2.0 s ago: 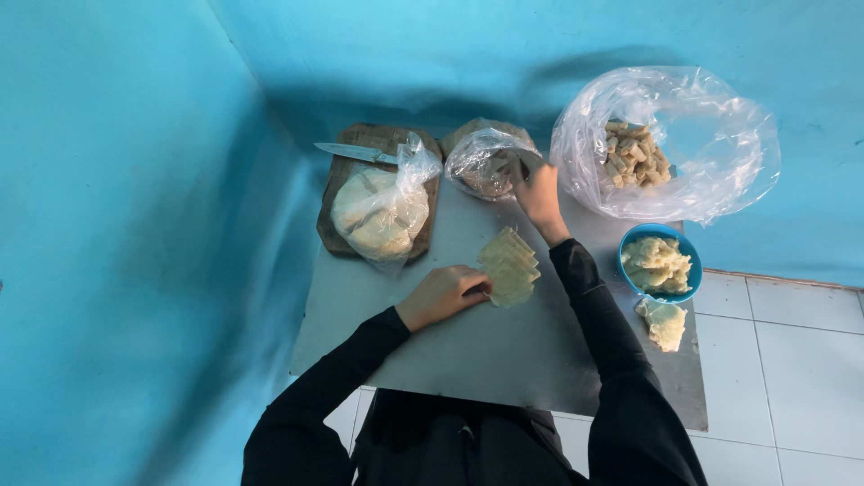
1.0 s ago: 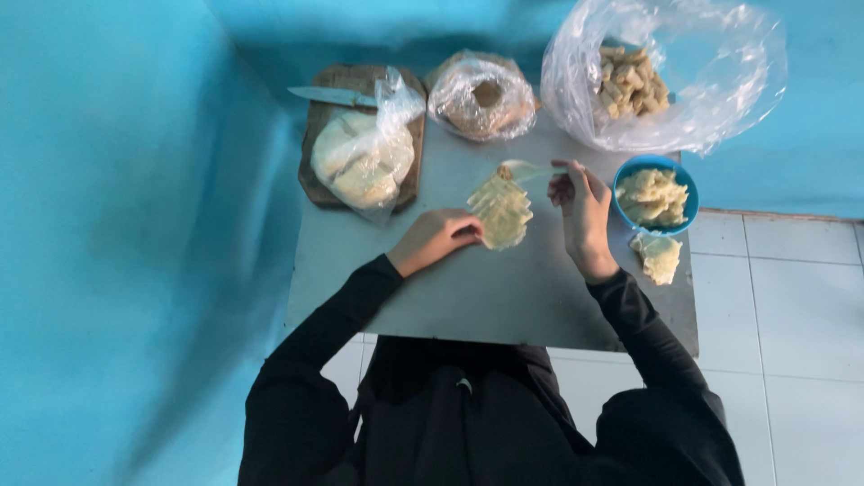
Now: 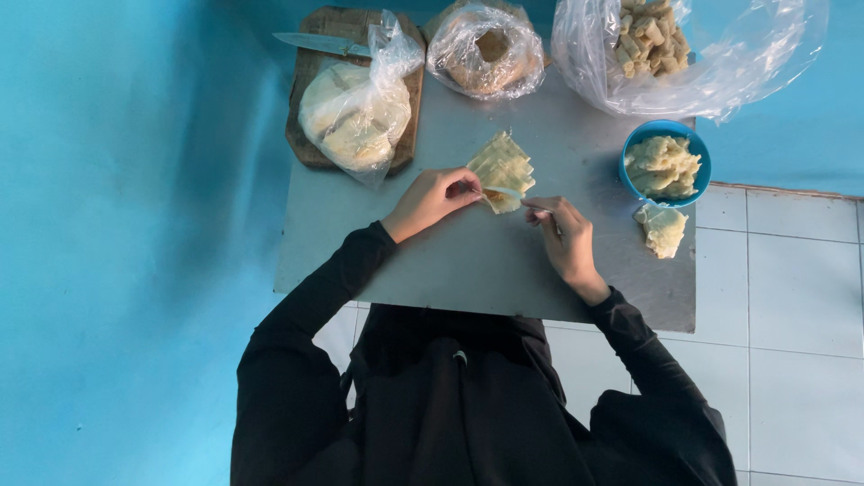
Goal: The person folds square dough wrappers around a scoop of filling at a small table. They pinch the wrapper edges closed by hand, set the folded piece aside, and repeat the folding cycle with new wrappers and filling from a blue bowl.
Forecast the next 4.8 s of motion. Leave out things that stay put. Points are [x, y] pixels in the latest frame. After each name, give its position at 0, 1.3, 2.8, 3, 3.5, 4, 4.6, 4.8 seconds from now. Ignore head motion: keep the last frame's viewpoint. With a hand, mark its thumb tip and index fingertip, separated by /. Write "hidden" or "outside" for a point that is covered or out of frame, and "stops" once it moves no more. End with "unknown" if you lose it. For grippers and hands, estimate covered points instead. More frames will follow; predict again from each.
translucent white plastic spoon: [513, 197] [528, 61] [522, 46] [533, 51] [527, 182] stops
right hand: [542, 208]/[530, 200] [546, 76]/[539, 63] [558, 23]/[537, 26] [580, 40]/[561, 39] [564, 176]/[548, 176] [557, 188]/[543, 187] [556, 188]/[544, 186] [564, 187]/[549, 186]

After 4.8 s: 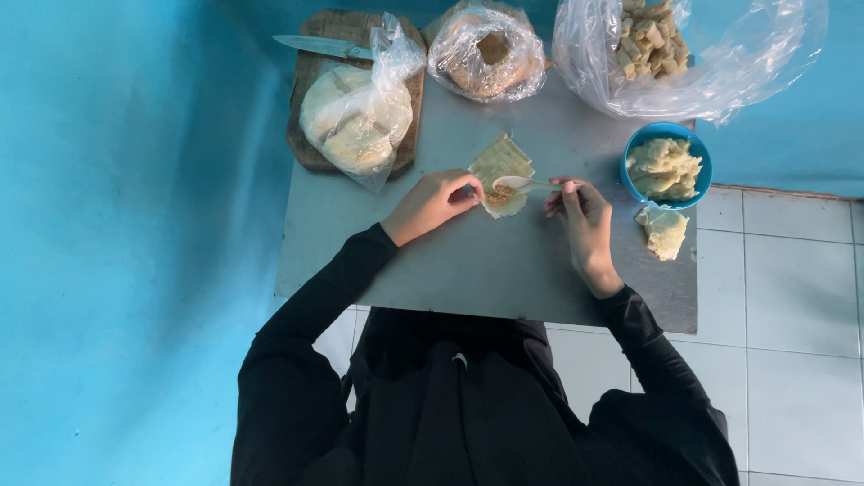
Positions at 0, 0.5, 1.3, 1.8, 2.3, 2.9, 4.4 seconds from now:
translucent white plastic spoon: [527, 184] [548, 153] [502, 64] stops
left hand: [479, 202]/[477, 193] [480, 207]/[482, 198] [484, 210]/[489, 192] [489, 208]/[487, 200] [492, 215]/[493, 207] [482, 219]/[489, 207] [486, 222]/[489, 206]
right hand: [567, 185]/[552, 184] [600, 154]/[579, 153] [523, 88]/[529, 78] [528, 213]/[529, 198] [518, 215]/[510, 203] [510, 215]/[506, 205] [505, 228]/[503, 204]

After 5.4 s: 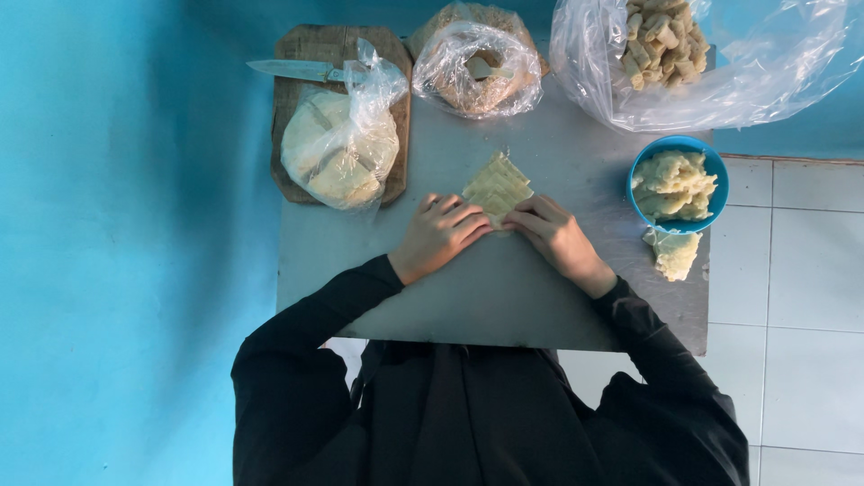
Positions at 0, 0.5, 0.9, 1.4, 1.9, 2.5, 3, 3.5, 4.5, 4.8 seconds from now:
square yellow dough wrapper: [497, 216] [496, 215] [498, 215] [498, 212] [497, 210] [498, 211] [499, 205] [498, 204] [494, 196] [493, 195]
left hand: [486, 231]/[483, 220] [484, 232]/[482, 223] [486, 226]/[484, 218] [488, 219]/[487, 212] [488, 217]/[485, 211] [490, 221]/[486, 211] [490, 213]/[488, 204] [490, 216]/[487, 204] [487, 206]/[484, 197] [487, 206]/[486, 190]
right hand: [510, 228]/[509, 218] [508, 233]/[508, 222] [521, 229]/[506, 216] [510, 217]/[504, 208] [514, 223]/[504, 211] [509, 219]/[507, 208] [508, 208]/[509, 199] [513, 214]/[508, 201] [503, 209]/[504, 195] [502, 204]/[501, 191]

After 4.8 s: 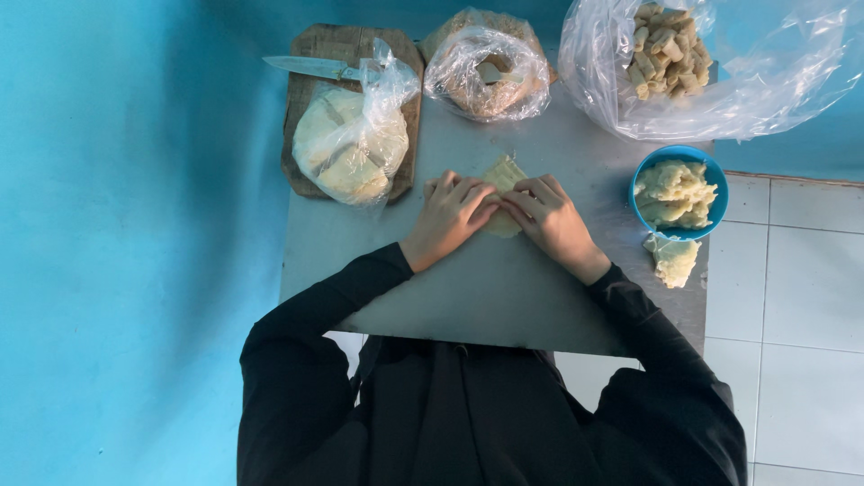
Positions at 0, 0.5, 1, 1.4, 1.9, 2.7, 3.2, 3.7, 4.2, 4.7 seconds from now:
translucent white plastic spoon: [498, 76] [498, 76] [498, 76] [498, 76] [498, 76] [493, 71] [500, 63] [515, 62] [533, 80] [536, 197]
square yellow dough wrapper: [498, 198] [497, 195] [505, 176] [573, 153] [641, 61] hidden hidden hidden hidden hidden
left hand: [492, 209]/[491, 193] [485, 225]/[480, 204] [460, 227]/[473, 212] [464, 223]/[477, 209] [465, 219]/[486, 210] [471, 217]/[482, 210] [475, 222]/[480, 212] [476, 222]/[480, 213] [475, 220]/[478, 211] [482, 217]/[478, 209]
right hand: [506, 208]/[506, 195] [504, 203]/[503, 186] [502, 182]/[504, 168] [569, 159]/[577, 147] [617, 83]/[620, 69] [485, 58]/[486, 51] [527, 55]/[514, 50] [541, 60]/[529, 54] [584, 88]/[569, 82] [582, 198]/[566, 193]

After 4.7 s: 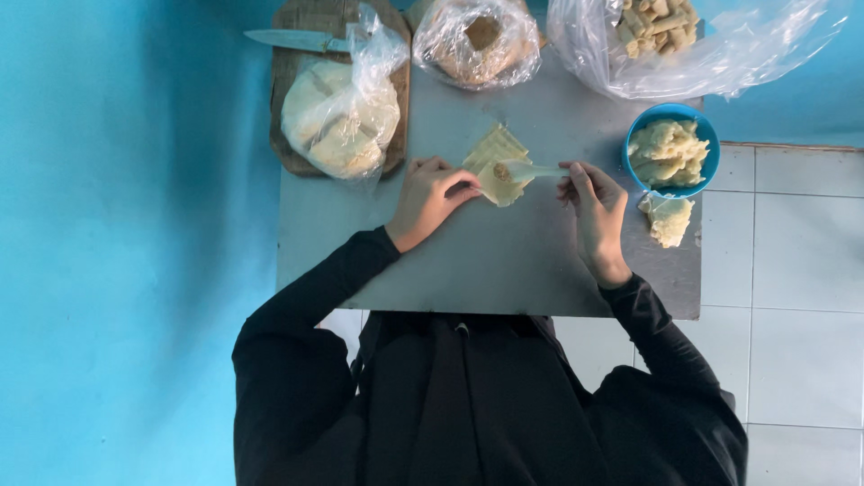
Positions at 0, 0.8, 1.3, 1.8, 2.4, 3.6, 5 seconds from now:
translucent white plastic spoon: [532, 170] [512, 191] [520, 177] [524, 174] [494, 34] [486, 37] [486, 37]
right hand: [578, 169]/[562, 166] [540, 219]/[532, 207] [565, 176]/[551, 171] [571, 167]/[556, 166] [511, 34]/[511, 21] [510, 182]/[516, 174] [514, 211]/[501, 199]

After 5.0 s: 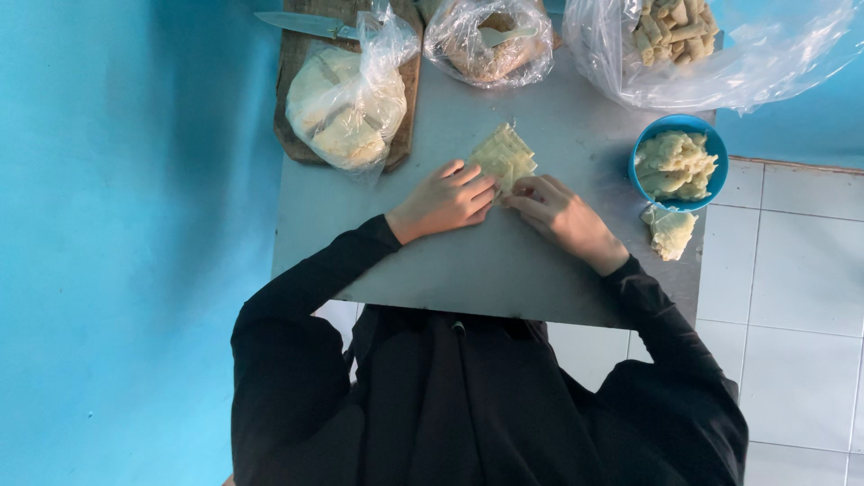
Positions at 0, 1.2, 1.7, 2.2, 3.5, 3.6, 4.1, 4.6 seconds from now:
square yellow dough wrapper: [501, 189] [498, 181] [499, 176] [499, 173] [498, 166] [499, 165] [498, 160] [497, 157]
left hand: [487, 206]/[490, 187] [490, 196]/[486, 183] [490, 180]/[481, 176] [492, 180]/[488, 174] [492, 176]/[491, 166] [491, 175]/[490, 165] [493, 166]/[487, 160] [492, 164]/[488, 157]
right hand: [519, 214]/[507, 201] [507, 194]/[513, 179] [514, 180]/[509, 170] [510, 180]/[510, 170] [507, 178]/[509, 164] [508, 176]/[509, 165] [510, 165]/[507, 158] [506, 164]/[504, 155]

